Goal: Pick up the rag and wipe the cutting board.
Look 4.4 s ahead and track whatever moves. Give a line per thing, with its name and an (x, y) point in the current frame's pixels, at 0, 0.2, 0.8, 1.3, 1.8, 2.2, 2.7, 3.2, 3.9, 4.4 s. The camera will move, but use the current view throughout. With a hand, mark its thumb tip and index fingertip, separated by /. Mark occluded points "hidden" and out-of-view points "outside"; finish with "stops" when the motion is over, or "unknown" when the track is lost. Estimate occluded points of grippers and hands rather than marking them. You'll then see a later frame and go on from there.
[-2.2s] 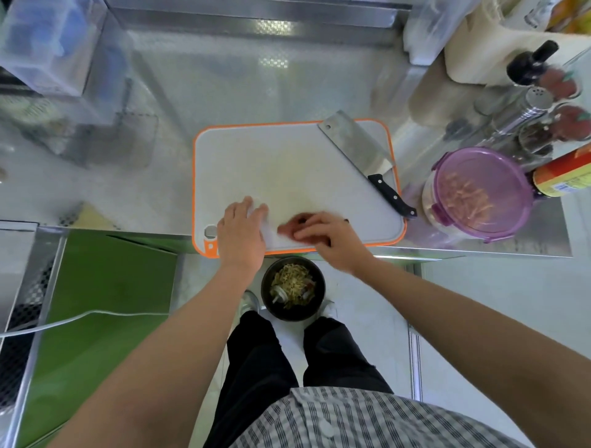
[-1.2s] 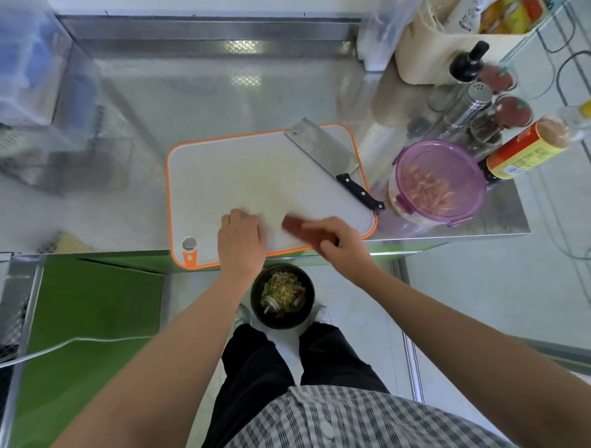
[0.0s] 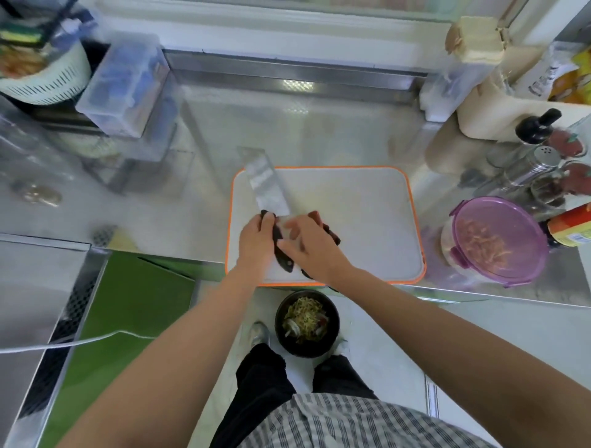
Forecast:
red-brown rag with black trim: (321, 229) (319, 227) (315, 233) (406, 239) (401, 249) (397, 269) (395, 346) (397, 373) (389, 437) outside
white cutting board with orange rim: (328, 224) (328, 224) (328, 224) (316, 224) (317, 230) (312, 242) (269, 288) (259, 325) (229, 447) (233, 443)
cleaver with black handle: (271, 203) (214, 207) (190, 200) (187, 206) stops
left hand: (268, 214)/(275, 226) (205, 226)/(216, 237) (196, 238)/(177, 224) (341, 284)/(333, 232) (297, 279)/(273, 254) (280, 277)/(282, 283) (238, 327)/(238, 326) (242, 384)/(252, 380) outside outside
right hand: (282, 240)/(288, 229) (287, 243)/(291, 221) (306, 257)/(314, 229) (405, 256)/(408, 229) (405, 273)/(408, 247) (399, 295)/(405, 268) (371, 338)/(395, 354) (368, 375)/(374, 370) (363, 439)/(365, 446) outside

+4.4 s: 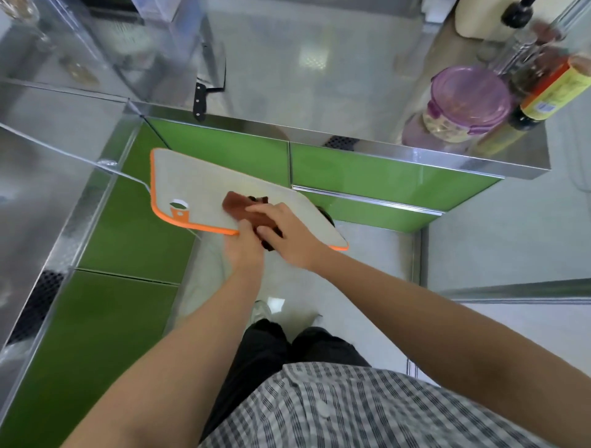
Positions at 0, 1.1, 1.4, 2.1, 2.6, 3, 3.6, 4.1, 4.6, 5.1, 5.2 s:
red-brown rag with black trim: (251, 212) (295, 210) (296, 208) (304, 241) (311, 270) (323, 214) (296, 209) (283, 205) (307, 222) (286, 221) (316, 228)
white cutting board with orange rim: (238, 199) (219, 178) (221, 184) (236, 201) (258, 223) (235, 217) (229, 205) (235, 204) (249, 208) (240, 208) (239, 211)
left hand: (250, 225)/(253, 213) (229, 208)/(223, 197) (230, 211)/(224, 200) (199, 211)/(197, 211) (273, 248)/(267, 237) (246, 238)/(239, 228) (231, 226)/(226, 222) (233, 227)/(229, 221) (236, 236)/(236, 229) (231, 238)/(231, 228) (227, 240)/(228, 231)
right hand: (266, 226)/(257, 207) (303, 216)/(297, 211) (303, 218)/(300, 210) (327, 223)/(318, 235) (312, 235)/(308, 249) (328, 227)/(323, 211) (311, 218)/(295, 215) (301, 217)/(289, 207) (313, 228)/(310, 228) (299, 234)/(290, 226) (321, 231)/(315, 231)

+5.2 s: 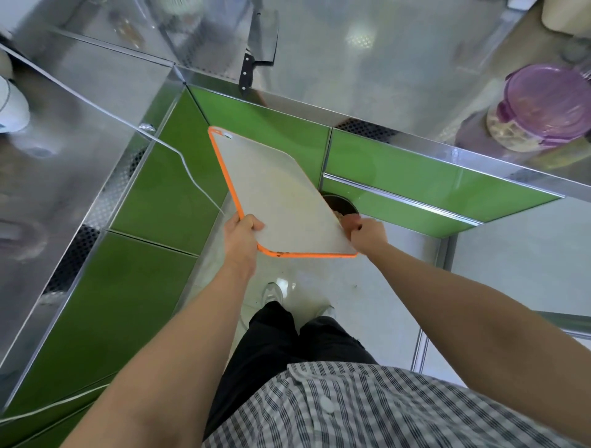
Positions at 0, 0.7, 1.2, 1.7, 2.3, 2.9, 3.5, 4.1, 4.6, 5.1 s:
red-brown rag with black trim: (349, 224) (349, 229) (377, 237) (353, 250) (396, 267) (411, 204) (442, 121) (480, 72) (467, 126) (495, 150)
white cutting board with orange rim: (277, 198) (269, 203) (277, 201) (286, 183) (297, 207) (336, 110) (361, 58) (369, 58) (367, 69) (366, 67)
left hand: (262, 227)/(263, 216) (257, 238)/(256, 232) (258, 240)/(257, 232) (269, 237)/(261, 233) (247, 234)/(256, 230) (329, 139)/(324, 130) (341, 58)/(340, 69) (365, 74)/(364, 91) (378, 99)/(386, 111) (423, 128)/(428, 120)
right hand: (354, 228)/(347, 227) (364, 241)/(355, 236) (382, 236)/(377, 244) (353, 225)/(356, 236) (383, 246)/(393, 258) (411, 167)/(417, 190) (433, 100)/(440, 100) (478, 76)/(477, 78) (492, 96)/(490, 110) (545, 101)/(515, 133)

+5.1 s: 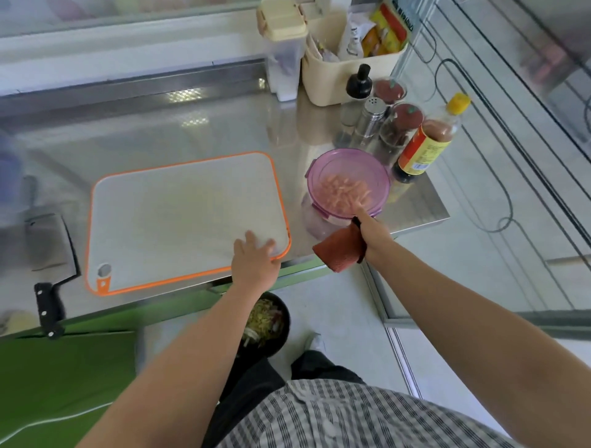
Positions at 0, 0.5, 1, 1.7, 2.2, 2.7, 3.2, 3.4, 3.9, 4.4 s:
red-brown rag with black trim: (342, 248) (280, 252) (291, 254) (288, 247) (283, 248) (341, 209) (312, 218) (273, 255) (257, 233) (319, 199)
white cutting board with orange rim: (187, 220) (187, 220) (187, 220) (187, 220) (187, 220) (187, 220) (187, 220) (189, 217) (182, 196) (178, 189)
round food container with purple lid: (347, 187) (254, 190) (244, 170) stops
left hand: (273, 257)/(273, 240) (224, 247)/(228, 237) (237, 258)/(239, 246) (223, 285)/(221, 262) (231, 273)/(237, 254) (275, 260)/(270, 240) (254, 267)/(243, 240) (239, 266)/(217, 245) (217, 240)/(202, 226) (221, 252)/(206, 232)
right hand: (349, 198)/(348, 219) (268, 204)/(273, 221) (287, 211)/(286, 228) (299, 241)/(295, 232) (293, 249)/(291, 233) (335, 222)/(349, 210) (317, 231)/(316, 217) (280, 268)/(274, 251) (264, 235)/(259, 222) (321, 202)/(318, 186)

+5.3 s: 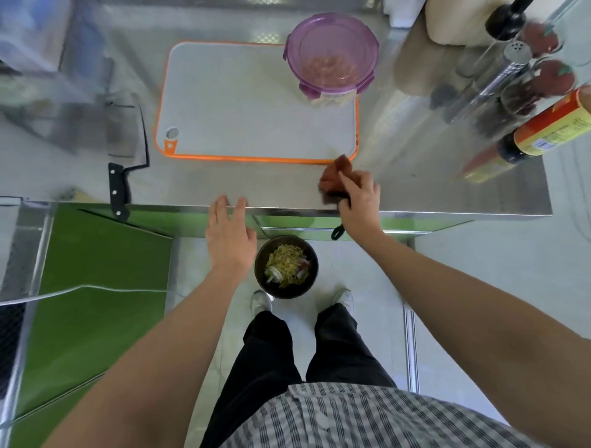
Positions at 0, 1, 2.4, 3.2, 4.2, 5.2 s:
red-brown rag with black trim: (336, 181) (436, 181) (325, 198) (236, 178) (238, 217) (266, 329)
left hand: (244, 227)/(242, 201) (367, 205)/(376, 177) (250, 226)/(253, 203) (184, 237)/(181, 209) (223, 210)/(233, 222) (259, 314)/(257, 305)
right hand: (350, 202)/(340, 178) (449, 195)/(445, 172) (342, 216)/(325, 201) (254, 186)/(239, 170) (244, 218)/(240, 215) (258, 318)/(256, 300)

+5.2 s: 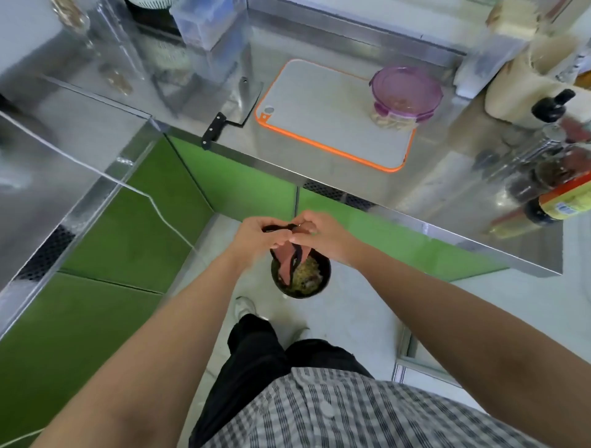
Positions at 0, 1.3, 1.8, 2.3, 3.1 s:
red-brown rag with black trim: (290, 253) outside outside outside outside
left hand: (290, 237)/(290, 232) outside outside outside unknown
right hand: (288, 239)/(290, 229) outside outside unknown

